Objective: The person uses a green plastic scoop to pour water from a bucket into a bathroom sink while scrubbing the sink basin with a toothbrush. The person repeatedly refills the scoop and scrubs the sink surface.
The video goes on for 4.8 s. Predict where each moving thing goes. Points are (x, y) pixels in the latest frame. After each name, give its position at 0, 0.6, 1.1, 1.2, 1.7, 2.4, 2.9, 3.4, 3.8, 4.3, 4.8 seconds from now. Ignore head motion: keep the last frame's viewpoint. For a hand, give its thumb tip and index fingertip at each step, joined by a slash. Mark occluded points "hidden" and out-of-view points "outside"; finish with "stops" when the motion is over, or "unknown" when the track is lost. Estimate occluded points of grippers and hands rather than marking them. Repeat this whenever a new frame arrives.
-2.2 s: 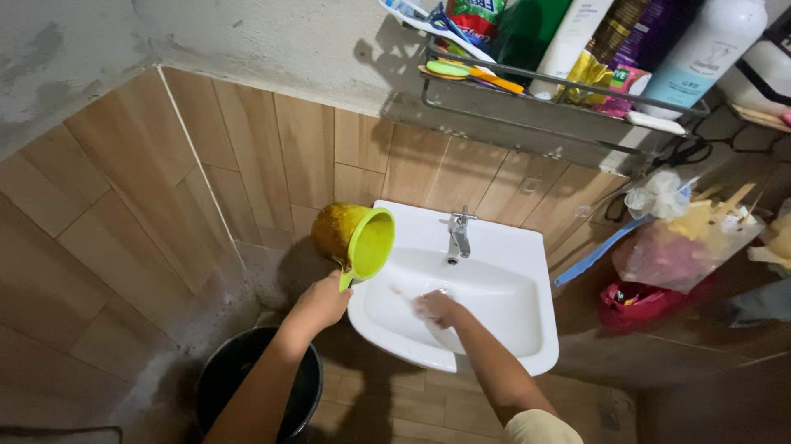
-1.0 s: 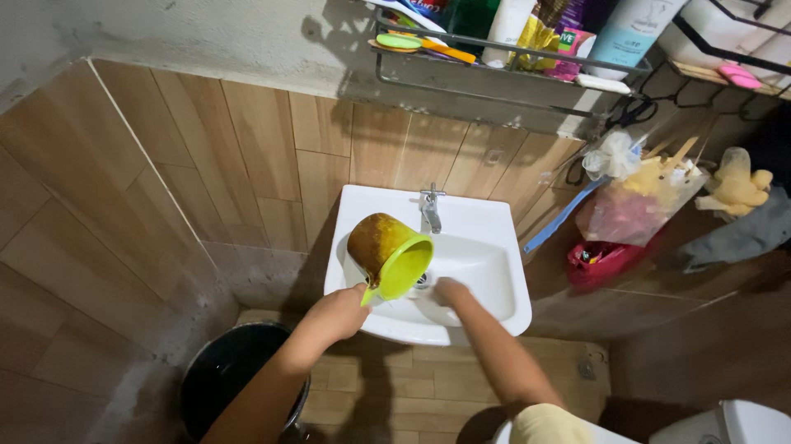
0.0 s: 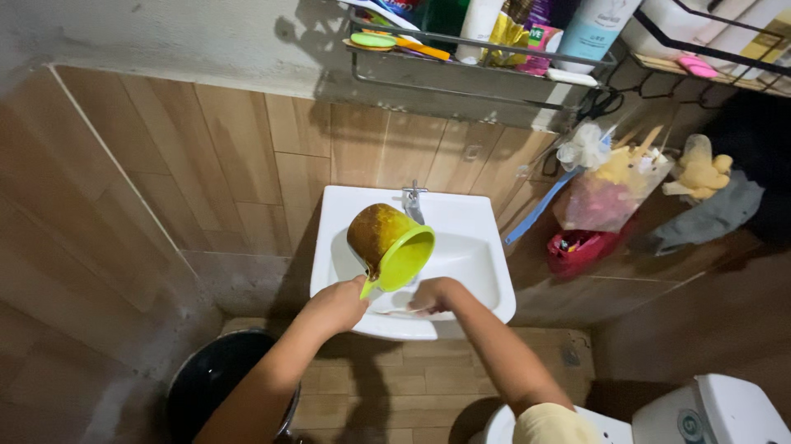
green plastic scoop: (391, 249) (422, 249) (414, 233) (397, 226) (369, 226) (268, 248) (197, 328) (213, 372) (227, 372) (242, 377) (220, 373)
white and red toothbrush: (405, 311) (429, 305) (447, 300) (461, 289) (424, 277) (363, 258) (254, 300) (273, 322) (288, 322) (295, 325) (269, 339)
left hand: (367, 302)/(362, 288) (389, 308)/(385, 297) (387, 293)/(383, 275) (375, 288)/(371, 271) (358, 284)/(348, 273) (274, 301)/(270, 302) (212, 365)/(213, 366) (229, 393)/(231, 397) (245, 392)/(247, 397) (259, 385)/(262, 394) (239, 383)/(241, 391)
right hand: (409, 310)/(423, 315) (427, 306)/(442, 311) (454, 299)/(457, 296) (464, 288)/(467, 287) (449, 283)/(450, 285) (370, 268)/(371, 270) (260, 313)/(259, 318) (280, 330)/(281, 333) (292, 329)/(293, 331) (299, 333)/(301, 335) (283, 349)/(278, 349)

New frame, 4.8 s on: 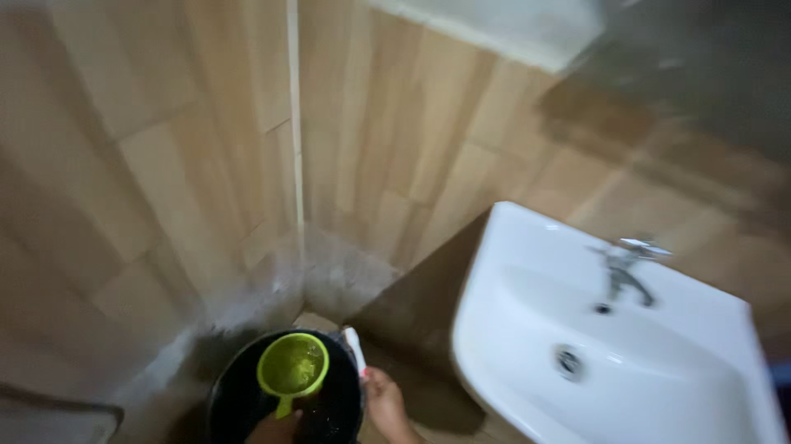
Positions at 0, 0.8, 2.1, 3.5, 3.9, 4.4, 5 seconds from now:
green plastic scoop: (292, 368) (467, 259) (748, 391) (694, 380) (702, 386) (709, 383) (696, 385)
white and red toothbrush: (357, 356) (595, 354) (730, 442) outside outside outside (730, 394)
left hand: (306, 391)/(303, 401) (422, 369)/(423, 366) outside outside outside outside outside
right hand: (368, 376)/(362, 373) (596, 388)/(585, 388) outside outside outside outside (760, 392)/(750, 392)

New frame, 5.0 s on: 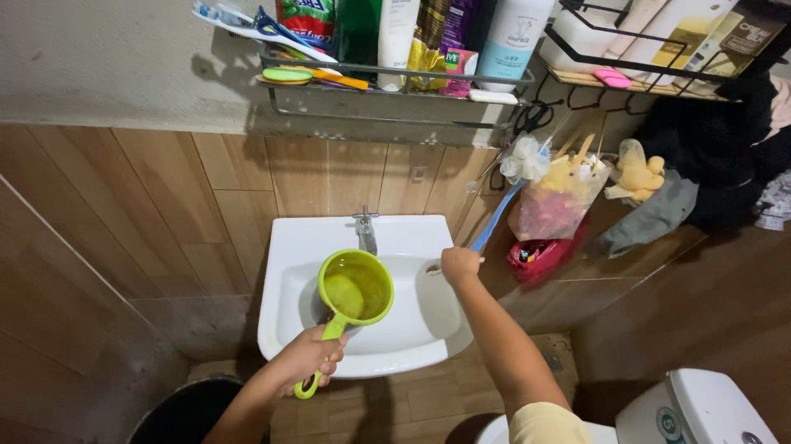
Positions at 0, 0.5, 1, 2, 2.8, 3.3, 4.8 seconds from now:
green plastic scoop: (353, 291) (345, 291) (345, 289) (308, 288) (305, 288) (307, 289) (318, 284)
white and red toothbrush: (441, 268) (423, 257) (417, 268) (385, 280) (377, 305) (372, 303) (370, 302)
left hand: (347, 340)/(339, 344) (339, 342)/(334, 344) (338, 341)/(333, 343) (306, 340)/(300, 345) (301, 339)/(298, 344) (304, 339)/(299, 346) (317, 335)/(316, 337)
right hand: (450, 259)/(450, 261) (437, 250)/(437, 254) (428, 260)/(429, 262) (394, 273)/(396, 276) (381, 306)/(390, 298) (379, 305)/(384, 305) (381, 305)/(382, 303)

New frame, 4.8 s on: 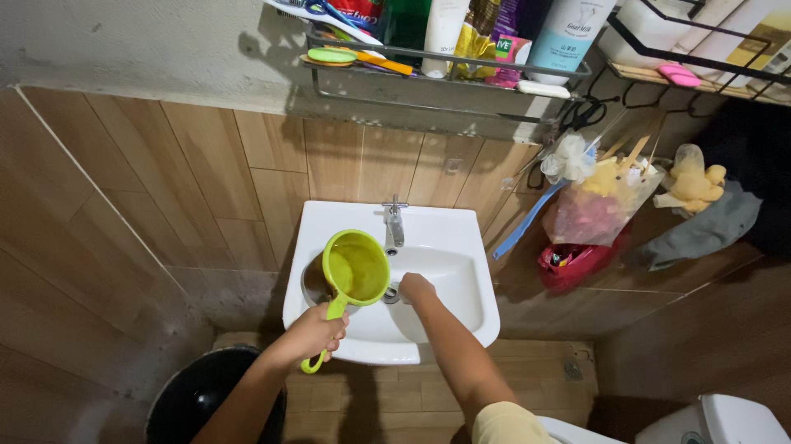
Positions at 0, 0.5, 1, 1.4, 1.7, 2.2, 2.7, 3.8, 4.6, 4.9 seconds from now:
green plastic scoop: (351, 270) (346, 267) (348, 265) (341, 261) (337, 259) (332, 262) (330, 263) (324, 267) stops
white and red toothbrush: (397, 291) (395, 292) (411, 292) (411, 295) (403, 295) (406, 291) (411, 288) (397, 291) (382, 284) (393, 286)
left hand: (347, 320)/(346, 322) (350, 315)/(347, 315) (347, 310)/(344, 313) (337, 308)/(338, 308) (333, 305)/(335, 304) (332, 308)/(329, 311) (329, 309)/(329, 310) (322, 313)/(321, 316) (317, 320)/(319, 315) (320, 313)/(318, 316)
right hand: (407, 295)/(408, 292) (409, 306)/(410, 307) (427, 294)/(427, 292) (426, 295)/(426, 294) (415, 296)/(415, 295) (422, 286)/(423, 289) (422, 290)/(427, 287) (402, 300)/(405, 301) (394, 292)/(395, 294) (396, 294)/(396, 296)

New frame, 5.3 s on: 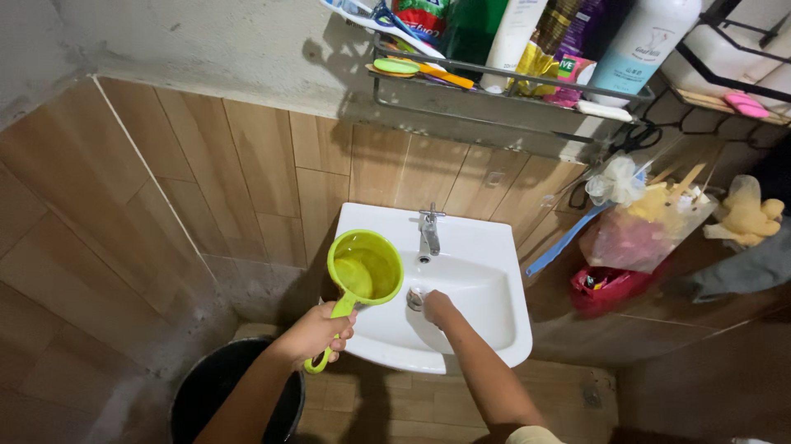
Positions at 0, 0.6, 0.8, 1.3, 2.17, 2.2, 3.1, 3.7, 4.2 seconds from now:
green plastic scoop: (362, 271) (367, 272) (372, 274) (374, 271) (352, 253) (353, 253) (351, 248) (349, 247) (327, 235)
white and red toothbrush: (420, 300) (427, 314) (420, 304) (421, 300) (411, 290) (408, 292) (392, 290) (403, 283) (358, 302)
left hand: (355, 320)/(352, 320) (361, 318)/(356, 321) (363, 323)/(360, 323) (367, 318)/(363, 321) (353, 306)/(352, 302) (354, 306)/(352, 301) (352, 301)/(343, 289) (349, 299)/(339, 285) (332, 287)/(326, 281)
right hand: (426, 305)/(426, 310) (437, 323)/(437, 326) (430, 315)/(425, 312) (426, 309)/(427, 316) (408, 299)/(408, 300) (404, 299)/(404, 301) (393, 297)/(397, 299) (403, 292)/(408, 294) (354, 300)/(354, 306)

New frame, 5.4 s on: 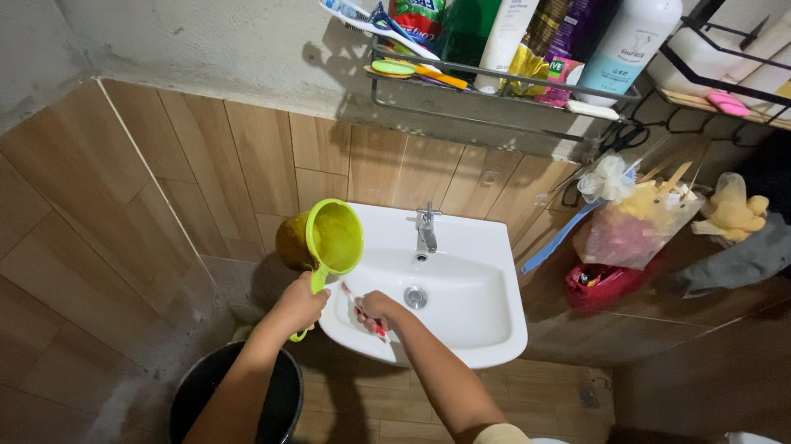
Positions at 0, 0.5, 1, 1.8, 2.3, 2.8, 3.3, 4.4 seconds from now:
green plastic scoop: (324, 239) (323, 245) (327, 245) (325, 246) (313, 230) (324, 223) (304, 232) (302, 232)
white and red toothbrush: (361, 308) (377, 298) (385, 296) (362, 300) (348, 289) (346, 280) (355, 265) (351, 284)
left hand: (329, 290)/(320, 284) (325, 296)/(315, 285) (329, 298)/(320, 287) (328, 298)/(318, 289) (318, 285)/(304, 271) (326, 281)/(314, 267) (309, 282)/(302, 278) (308, 282)/(301, 280)
right hand: (357, 302)/(358, 313) (376, 306)/(381, 314) (389, 314)/(390, 312) (367, 298)/(372, 311) (344, 264)/(346, 282) (338, 260)/(338, 259) (356, 267)/(355, 264) (362, 288)/(363, 291)

